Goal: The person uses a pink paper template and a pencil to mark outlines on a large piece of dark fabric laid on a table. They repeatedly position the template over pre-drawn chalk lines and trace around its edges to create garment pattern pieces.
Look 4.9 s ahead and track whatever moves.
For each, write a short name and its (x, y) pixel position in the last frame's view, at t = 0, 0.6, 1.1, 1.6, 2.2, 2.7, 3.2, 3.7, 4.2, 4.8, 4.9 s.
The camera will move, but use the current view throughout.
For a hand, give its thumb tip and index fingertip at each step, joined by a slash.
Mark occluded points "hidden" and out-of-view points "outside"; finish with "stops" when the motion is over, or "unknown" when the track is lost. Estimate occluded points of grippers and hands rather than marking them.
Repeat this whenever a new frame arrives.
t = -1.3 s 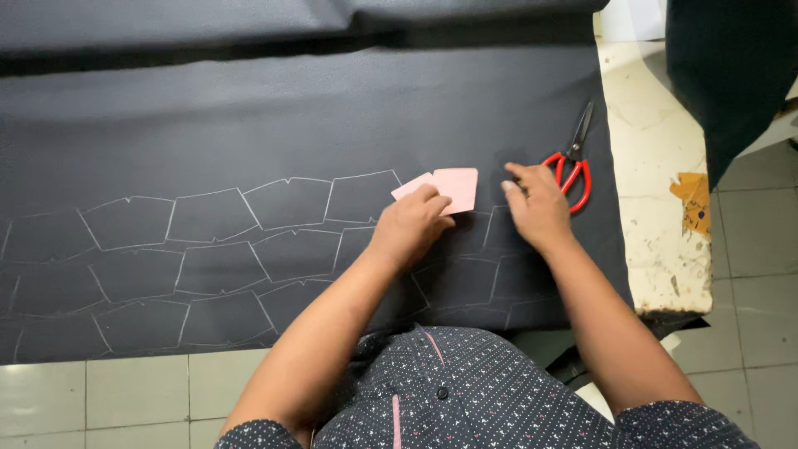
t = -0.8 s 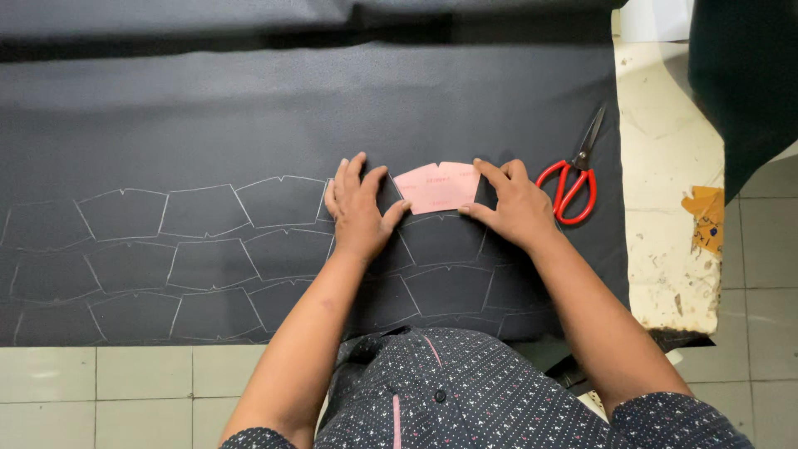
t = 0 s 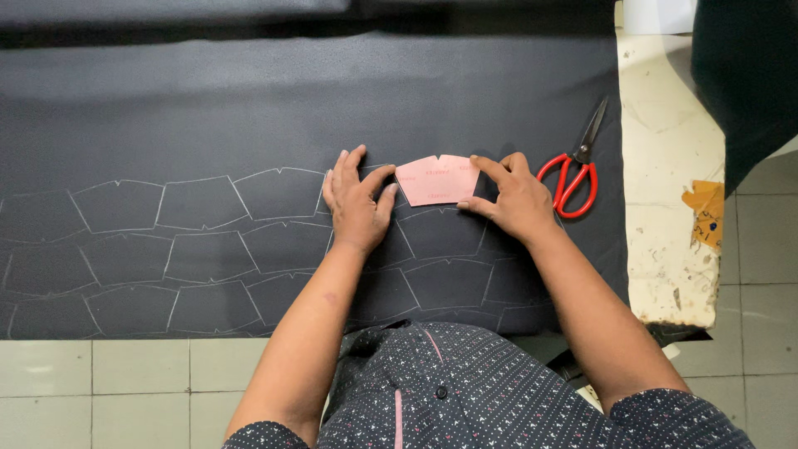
pink paper template: (438, 181) (440, 180) (441, 178) (444, 176) (454, 167) (435, 176) (449, 172) (448, 171) (450, 170) (453, 175) (454, 176)
small pencil: hidden hidden hidden hidden (422, 191) (412, 155) (460, 137) (467, 141) (506, 143) (498, 192) (499, 194)
left hand: (395, 188)/(393, 171) (399, 191)/(394, 172) (411, 196)/(396, 170) (457, 220)/(454, 190) (475, 240)/(464, 210) (476, 237)/(465, 199) (476, 235)/(467, 187) (475, 237)/(465, 188) (470, 230)/(463, 191) (461, 162)/(455, 184) (457, 160)/(454, 185)
right hand: (463, 206)/(477, 160) (472, 204)/(483, 161) (473, 203)/(483, 160) (474, 170)/(482, 144) (413, 191)/(422, 187) (401, 158)/(407, 153) (444, 144)/(448, 140) (458, 143)/(461, 140) (495, 146)/(499, 143) (492, 193)/(496, 189) (492, 198)/(495, 194)

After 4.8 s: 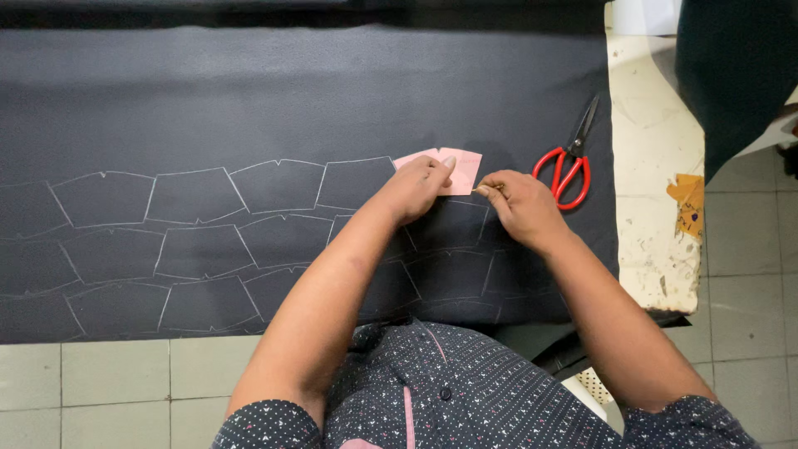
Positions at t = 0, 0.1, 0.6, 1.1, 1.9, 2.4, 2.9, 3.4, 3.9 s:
pink paper template: (443, 172) (444, 173) (443, 175) (443, 175) (436, 172) (497, 182) (499, 172) stops
small pencil: (487, 188) (488, 191) (478, 190) (481, 195) hidden hidden (553, 171) (555, 176) (551, 181)
red-handled scissors: (574, 151) (574, 151) (574, 151) (574, 151) (577, 154) (602, 179) stops
left hand: (451, 159)/(444, 182) (448, 157)/(443, 182) (442, 153)/(444, 183) (442, 153)/(444, 183) (424, 200)/(414, 143) (485, 204)/(483, 203) (459, 192)/(457, 182) stops
right hand: (482, 190)/(485, 186) (482, 195)/(484, 191) (470, 194)/(476, 190) (472, 197)/(473, 192) (534, 192)/(540, 170) (529, 184)/(529, 173) (526, 173)/(536, 169) (529, 180)/(539, 168) (532, 182)/(537, 168)

